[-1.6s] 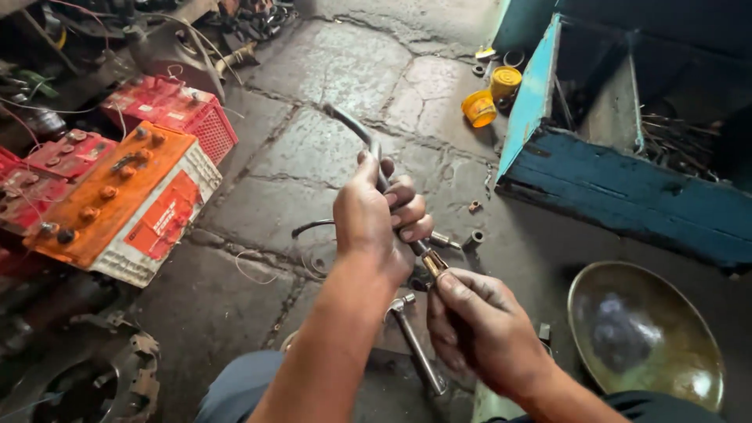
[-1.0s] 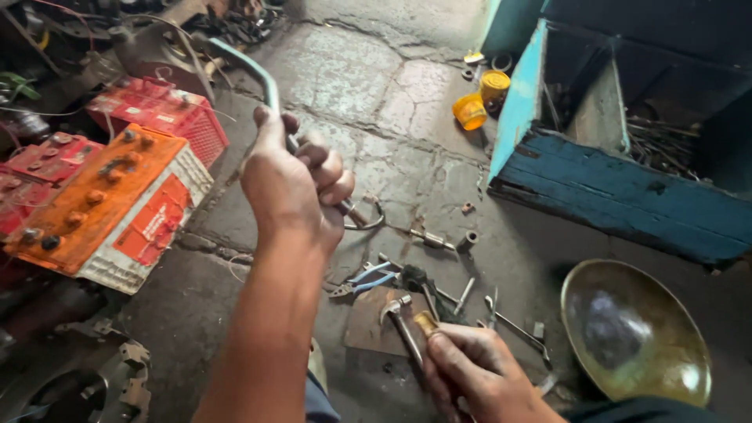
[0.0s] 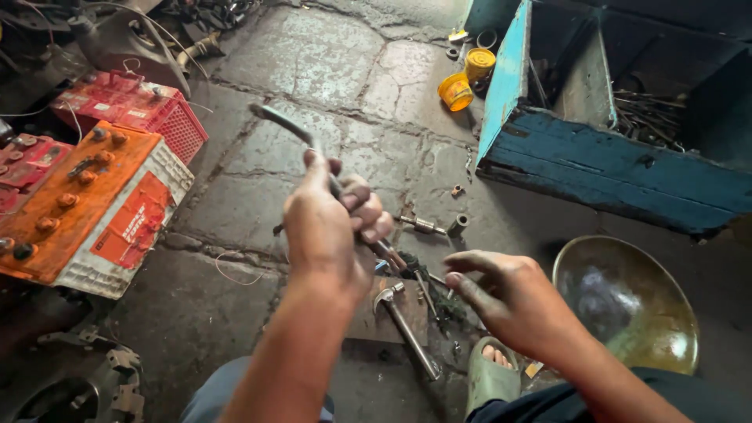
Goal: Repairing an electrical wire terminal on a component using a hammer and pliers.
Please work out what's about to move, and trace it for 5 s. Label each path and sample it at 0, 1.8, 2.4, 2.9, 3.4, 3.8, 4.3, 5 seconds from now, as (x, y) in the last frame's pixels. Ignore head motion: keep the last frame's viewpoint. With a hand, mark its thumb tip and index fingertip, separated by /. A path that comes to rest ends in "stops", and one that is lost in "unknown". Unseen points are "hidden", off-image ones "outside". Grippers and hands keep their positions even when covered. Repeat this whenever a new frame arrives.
thick black cable with bare stripped ends: (333, 182) hidden hidden (495, 134) (421, 129) (435, 162) (402, 143) (388, 152)
right hand: (452, 283)/(445, 266) (533, 181)/(531, 158) (552, 150)/(542, 143) (511, 171)/(505, 157) (462, 250)/(452, 267) (457, 283)/(466, 301) (461, 269)/(448, 283) (455, 259)/(446, 266)

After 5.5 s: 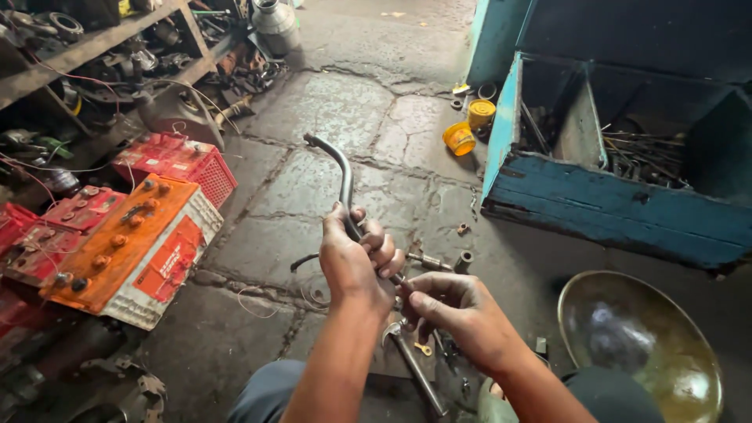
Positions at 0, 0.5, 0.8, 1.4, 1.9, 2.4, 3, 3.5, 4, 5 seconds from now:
thick black cable with bare stripped ends: (347, 209) (343, 208) (410, 220) (501, 314) (466, 337) (459, 328) (457, 335) (443, 338) (451, 341) (364, 326)
left hand: (335, 208)/(357, 215) (334, 206)/(356, 214) (401, 233)/(420, 253) (485, 312)/(479, 308) (446, 265)/(445, 256) (436, 264)/(433, 257) (447, 282)/(459, 265) (452, 282)/(453, 268) (462, 293)/(469, 287) (335, 223)/(349, 226)
right hand: (421, 292)/(403, 295) (427, 309)/(405, 283) (460, 265)/(443, 246) (501, 241)/(502, 218) (447, 290)/(442, 262) (467, 280)/(442, 257) (477, 285)/(456, 266) (478, 282)/(471, 270) (482, 286)/(472, 292) (420, 341)/(397, 346)

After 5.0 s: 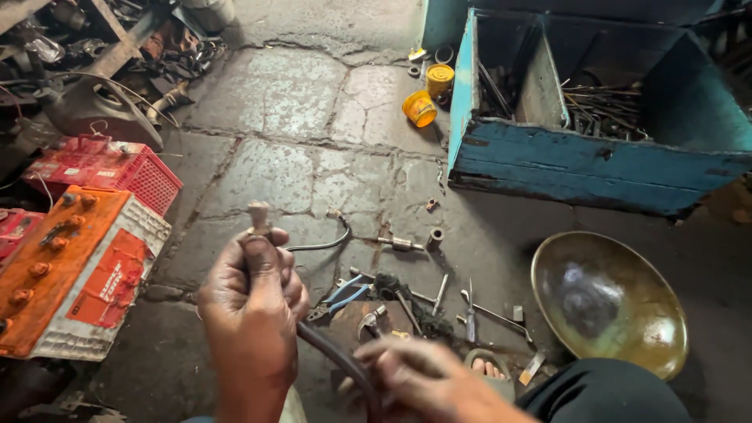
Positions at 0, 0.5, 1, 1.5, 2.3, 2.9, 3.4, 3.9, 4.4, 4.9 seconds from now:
thick black cable with bare stripped ends: (323, 344) (294, 362) (199, 404) (267, 384) (345, 371) (471, 310) (471, 297) stops
brass ring terminal lug: (401, 335) (401, 335) (401, 335) (401, 335) (401, 335) (401, 335) (401, 335) (401, 335) (403, 330) (419, 323)
small clear-handled screwdriver: (471, 315) (471, 315) (471, 315) (471, 315) (471, 315) (471, 315) (496, 307) (497, 306) (508, 323) (508, 323)
left hand: (264, 240)/(283, 240) (181, 292)/(188, 275) (96, 292)/(139, 304) (244, 261)/(272, 288) (301, 288)/(318, 281) (291, 285)/(285, 262) (278, 349)/(259, 303) (264, 370)/(254, 341) (327, 377)/(291, 326) (339, 364)/(310, 309)

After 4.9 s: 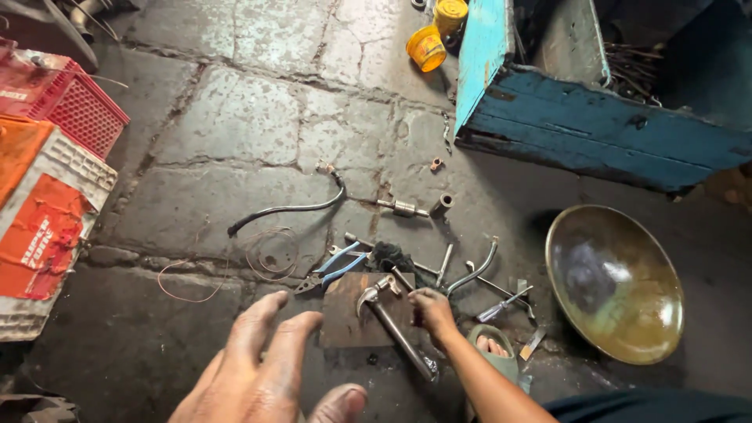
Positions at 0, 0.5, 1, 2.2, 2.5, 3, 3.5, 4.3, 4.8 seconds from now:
curved black cable with attached terminal: (296, 208) (296, 208) (296, 208) (296, 208) (296, 208) (298, 204) (379, 268) hidden hidden
brass ring terminal lug: (414, 300) (409, 306) hidden hidden hidden (449, 256) stops
left hand: (351, 391)/(304, 309) (345, 387)/(301, 306) (359, 380)/(323, 297) unknown
right hand: (412, 300)/(409, 294) (408, 298)/(411, 303) (460, 333)/(455, 336) (469, 267)/(468, 263) (471, 265)/(469, 265) (296, 228)/(294, 203) (360, 250)/(364, 255) outside outside

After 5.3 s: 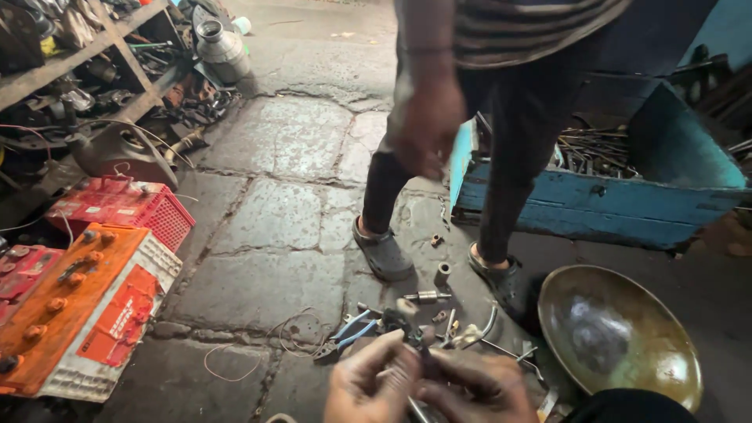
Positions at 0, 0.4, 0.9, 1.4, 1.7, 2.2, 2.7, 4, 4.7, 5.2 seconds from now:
curved black cable with attached terminal: (425, 362) (426, 353) (400, 348) (405, 350) (417, 364) (414, 366) (412, 365) (400, 362) (428, 400) (441, 402)
left hand: (409, 359)/(412, 343) (433, 363)/(424, 333) (402, 349)/(411, 348) (399, 347)/(414, 367) (424, 368)/(421, 352) (417, 381)/(408, 354) (438, 365)/(427, 347) (434, 356)/(417, 331) (438, 393)/(414, 397) (448, 396)/(431, 409)
right hand: (427, 391)/(426, 358) (453, 336)/(436, 332) (433, 347)/(437, 311) (433, 357)/(438, 320) (455, 367)/(439, 338) (441, 375)/(444, 350) (455, 360)/(462, 350) (455, 344)/(451, 352) (466, 400)/(458, 393) (470, 343)/(479, 355)

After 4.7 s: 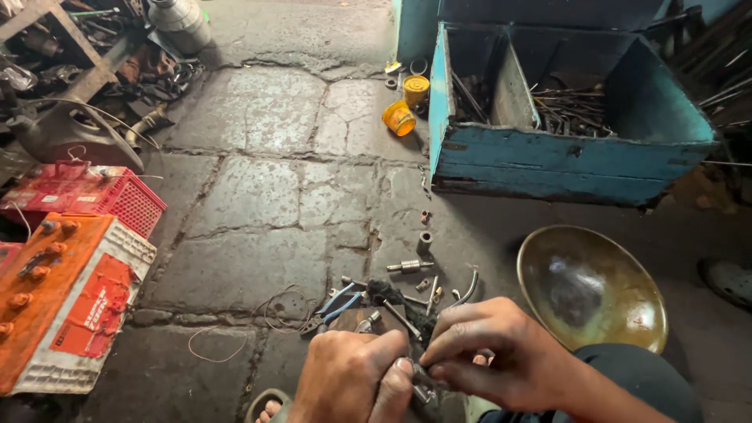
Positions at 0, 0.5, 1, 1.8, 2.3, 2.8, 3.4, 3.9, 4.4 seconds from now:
curved black cable with attached terminal: (399, 376) (413, 377) (400, 339) (253, 356) (245, 362) (241, 367) (313, 325) (360, 339) (374, 340)
blue-handled pliers: (333, 309) (333, 309) (333, 309) (333, 309) (315, 304) (289, 279) (392, 393) outside (425, 337)
left hand: (409, 368)/(386, 372) (420, 371)/(403, 383) (397, 331)/(395, 348) (280, 314)/(290, 327) unknown
right hand: (439, 373)/(431, 367) (445, 313)/(454, 324) (445, 347)/(433, 371) (418, 353)/(418, 340) (362, 314)/(356, 311) (360, 302)/(365, 300) (434, 348)/(410, 350) outside/(421, 386) (452, 361)/(445, 403)

